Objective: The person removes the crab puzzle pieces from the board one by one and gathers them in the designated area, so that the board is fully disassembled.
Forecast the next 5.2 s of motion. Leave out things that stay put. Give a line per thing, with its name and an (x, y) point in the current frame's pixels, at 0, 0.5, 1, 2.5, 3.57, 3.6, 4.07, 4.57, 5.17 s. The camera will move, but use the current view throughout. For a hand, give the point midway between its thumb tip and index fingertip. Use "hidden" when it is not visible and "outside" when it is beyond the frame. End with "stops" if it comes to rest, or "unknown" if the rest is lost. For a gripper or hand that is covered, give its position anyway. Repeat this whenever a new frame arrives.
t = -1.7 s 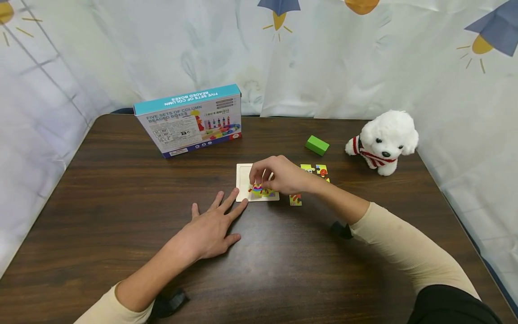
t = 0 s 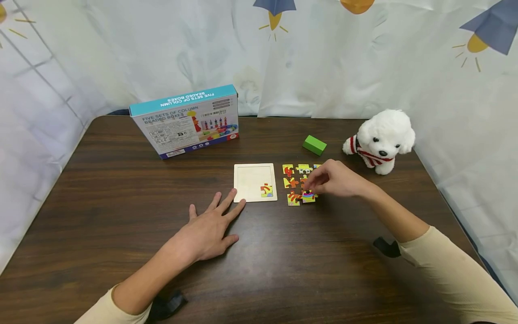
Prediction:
right hand: (302, 191) (305, 195) (306, 195) (288, 190) (260, 192) (260, 192) (261, 192) (262, 189) (262, 188)

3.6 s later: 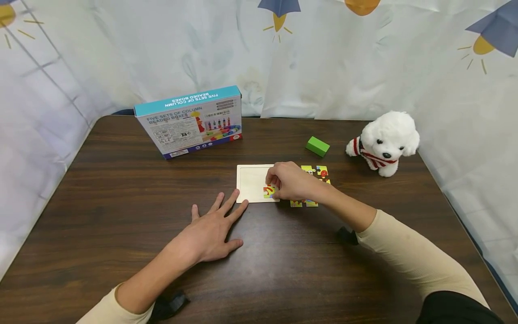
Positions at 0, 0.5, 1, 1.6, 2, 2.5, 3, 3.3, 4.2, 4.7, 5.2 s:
corner puzzle piece with red crab legs: (270, 192) (269, 192) (270, 192) (270, 192) (272, 192) (290, 191) (313, 195) (324, 197) (328, 199) stops
right hand: (263, 193) (264, 193) (265, 190) (265, 189) (267, 187) (285, 186) (308, 189) (320, 191) (326, 194) stops

